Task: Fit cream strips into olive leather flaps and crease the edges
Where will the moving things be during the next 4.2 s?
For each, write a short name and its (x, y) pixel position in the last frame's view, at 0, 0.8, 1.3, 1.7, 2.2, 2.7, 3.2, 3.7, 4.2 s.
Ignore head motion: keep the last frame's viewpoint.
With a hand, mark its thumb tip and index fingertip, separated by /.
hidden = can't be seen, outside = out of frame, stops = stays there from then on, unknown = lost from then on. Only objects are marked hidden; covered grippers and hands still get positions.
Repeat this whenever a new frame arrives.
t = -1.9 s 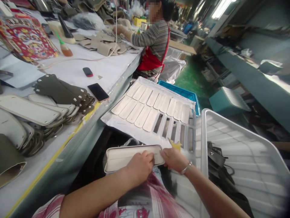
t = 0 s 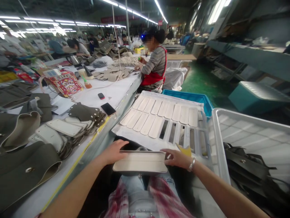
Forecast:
left hand: (129, 154)/(132, 144) (152, 159)/(159, 157) (146, 157)/(154, 153) (137, 157)/(146, 155) (122, 157)/(130, 152) (120, 157)/(126, 153) (136, 164)/(141, 157) (153, 172)/(153, 173) (154, 170)/(154, 171)
right hand: (164, 162)/(160, 151) (162, 153)/(162, 158) (159, 154)/(157, 155) (152, 153)/(148, 153) (135, 151)/(132, 153) (127, 150)/(123, 152) (156, 156)/(151, 150) (165, 174)/(163, 173) (163, 170)/(169, 172)

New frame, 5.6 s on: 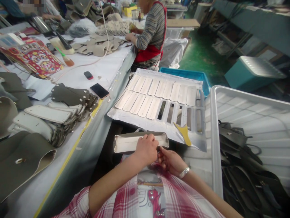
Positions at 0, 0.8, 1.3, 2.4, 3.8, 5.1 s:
olive leather bag with cream base strip: (140, 142) (140, 141) (139, 141) (135, 141) (146, 141) (142, 141)
yellow plastic scraper: (184, 133) (184, 133) (184, 133) (184, 133) (184, 128) (170, 141)
left hand: (156, 147)/(156, 147) (142, 147)/(141, 148) (126, 151)/(123, 152) (111, 148)/(112, 143) (163, 151)/(162, 131) (159, 122)/(164, 138)
right hand: (160, 146)/(159, 156) (149, 148)/(146, 155) (142, 146)/(139, 153) (115, 147)/(112, 155) (187, 135)/(187, 134) (164, 124)/(169, 131)

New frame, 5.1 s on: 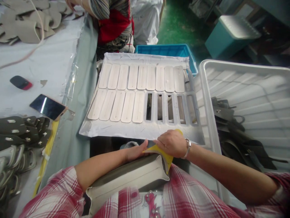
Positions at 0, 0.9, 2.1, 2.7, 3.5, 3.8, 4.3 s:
olive leather bag with cream base strip: (129, 179) (130, 183) (138, 188) (132, 189) (125, 185) (123, 185) (125, 190)
yellow plastic scraper: (167, 151) (171, 158) (197, 180) (196, 204) (176, 188) (170, 188) (175, 201)
left hand: (147, 139)/(158, 159) (158, 154)/(160, 161) (171, 197)/(161, 153) (167, 183)/(162, 154) (152, 178)/(166, 159) (152, 182)/(162, 159) (167, 205)/(160, 158)
right hand: (154, 142)/(164, 146) (157, 146)/(165, 152) (181, 161)/(183, 170) (183, 194)/(180, 185) (168, 178)/(167, 176) (164, 176)/(164, 176) (166, 184)/(168, 184)

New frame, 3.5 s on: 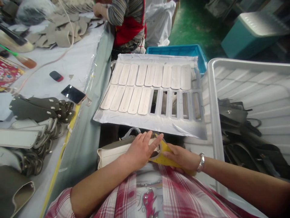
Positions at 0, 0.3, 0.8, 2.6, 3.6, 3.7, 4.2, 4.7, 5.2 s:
olive leather bag with cream base strip: (127, 152) (126, 152) (127, 156) (128, 153) (127, 154) (127, 151) (129, 153) (121, 166) (121, 159)
yellow plastic scraper: (168, 156) (163, 156) (164, 160) (175, 136) (175, 125) (167, 131) (157, 117) (142, 125) (116, 138)
left hand: (150, 152)/(162, 136) (149, 156)/(159, 135) (159, 171)/(158, 136) (157, 154)/(153, 136) (159, 158)/(153, 136) (160, 157)/(154, 136) (160, 157)/(152, 137) (137, 172)/(128, 146) (78, 158)/(103, 146)
right hand: (163, 152)/(163, 154) (159, 151)/(160, 153) (160, 155)/(163, 158) (167, 133)/(166, 142) (165, 122)/(164, 131) (158, 127)/(159, 134) (149, 116)/(151, 123) (138, 122)/(139, 128) (107, 135)/(115, 135)

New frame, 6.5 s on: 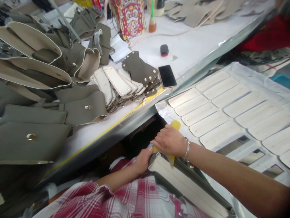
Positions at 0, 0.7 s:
olive leather bag with cream base strip: (186, 188) (182, 181)
left hand: (152, 154)/(155, 150) (153, 145)/(159, 154)

